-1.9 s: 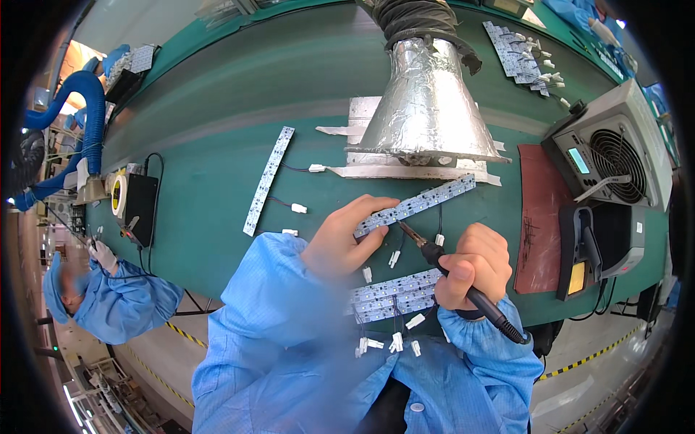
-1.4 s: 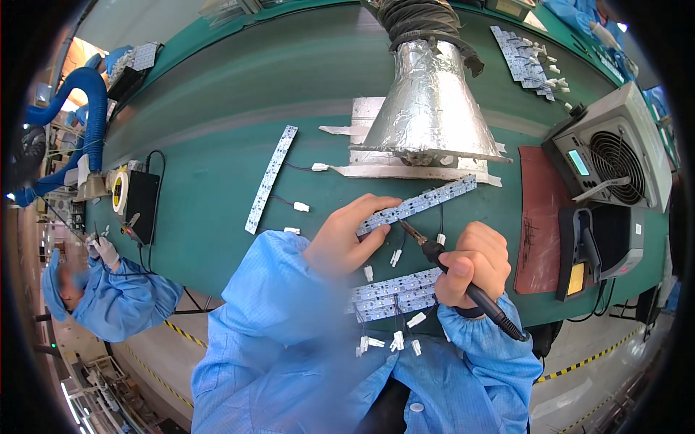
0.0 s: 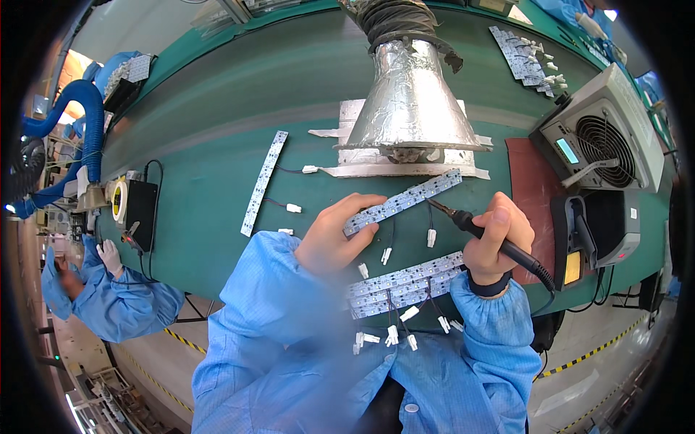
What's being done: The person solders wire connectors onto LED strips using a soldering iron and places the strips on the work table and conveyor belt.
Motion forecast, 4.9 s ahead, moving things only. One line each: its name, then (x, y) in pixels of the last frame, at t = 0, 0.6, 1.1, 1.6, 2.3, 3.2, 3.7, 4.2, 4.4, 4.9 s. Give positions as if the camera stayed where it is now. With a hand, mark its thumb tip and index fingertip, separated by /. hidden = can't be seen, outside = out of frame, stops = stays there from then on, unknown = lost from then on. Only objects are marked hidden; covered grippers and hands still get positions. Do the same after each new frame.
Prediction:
black soldering iron: (490, 237) (494, 239) (494, 239) (491, 236) (489, 236) (518, 217) (518, 214) (517, 214) (517, 213) (531, 212)
right hand: (500, 207)/(484, 224) (504, 207)/(487, 224) (505, 208)/(488, 225) (502, 207)/(486, 224) (499, 207)/(484, 224) (534, 186)/(513, 207) (532, 183)/(511, 203) unknown

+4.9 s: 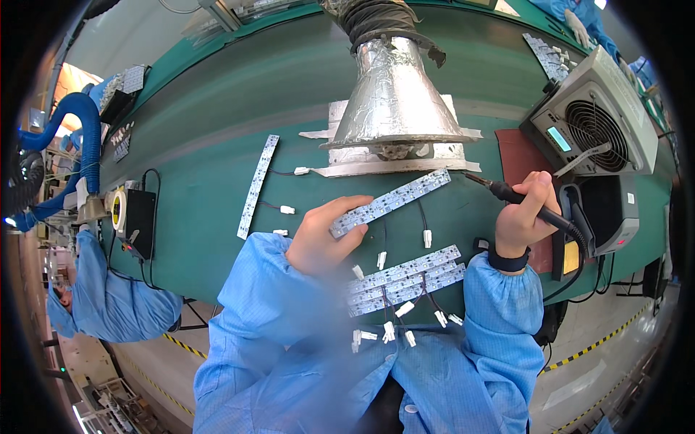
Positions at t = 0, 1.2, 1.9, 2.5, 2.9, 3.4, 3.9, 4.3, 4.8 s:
black soldering iron: (523, 202) (522, 195) (518, 197) (519, 196) (533, 200) (528, 215) (467, 258) (456, 259) (453, 256)
white LED strip with wire connectors: (391, 201) (376, 214) (241, 182) stops
white LED strip with wire connectors: (403, 269) (403, 269) (403, 269) (396, 267) (402, 205) (401, 200) stops
left hand: (361, 226)/(367, 199) (334, 237)/(342, 212) (225, 212)/(220, 192) (363, 292)/(368, 266) (369, 234)/(374, 218) (368, 226)/(377, 198) (375, 228)/(381, 196) stops
right hand: (544, 174)/(518, 189) (540, 166)/(514, 183) (530, 164)/(505, 182) (534, 164)/(507, 182) (554, 172)/(525, 186) (555, 190)/(524, 203) (477, 233)/(461, 246) (462, 234)/(451, 244) (452, 228)/(446, 240)

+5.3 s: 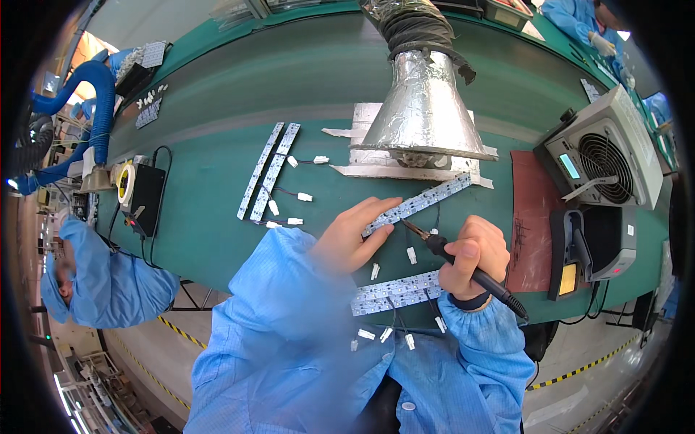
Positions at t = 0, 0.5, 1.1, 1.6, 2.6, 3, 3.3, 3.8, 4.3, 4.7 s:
black soldering iron: (463, 266) (498, 252) (501, 250) (503, 250) (496, 253) (503, 251) (470, 273) (465, 271) stops
right hand: (468, 239)/(458, 250) (515, 228)/(494, 239) (520, 224)/(497, 239) (521, 224)/(498, 239) (514, 227)/(491, 238) (523, 228)/(498, 240) (483, 253)/(467, 262) (476, 251)/(463, 260) (471, 244)/(460, 256) (470, 245)/(459, 256)

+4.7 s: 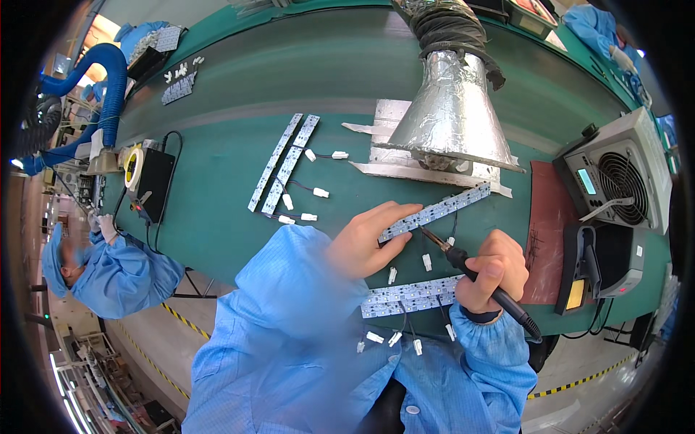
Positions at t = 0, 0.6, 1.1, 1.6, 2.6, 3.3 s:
black soldering iron: (480, 280) (520, 256) (518, 252) stops
right hand: (491, 256)/(477, 266) (541, 233)/(517, 246) (536, 227)/(513, 242) stops

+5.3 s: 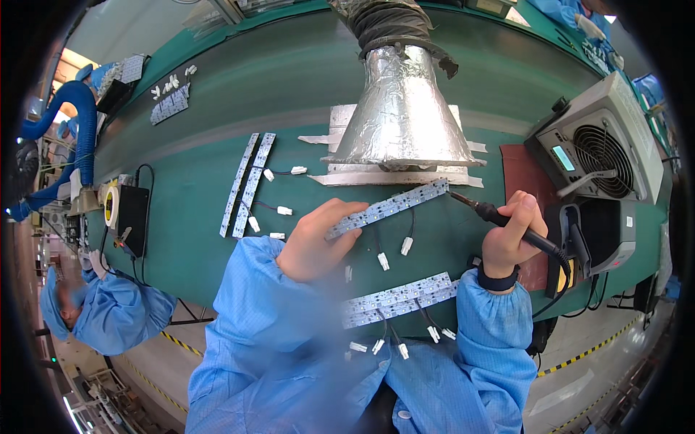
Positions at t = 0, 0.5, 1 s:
black soldering iron: (513, 225) (516, 226) (529, 222)
right hand: (529, 195)/(505, 213) (535, 197)/(510, 215) (549, 196)/(522, 211)

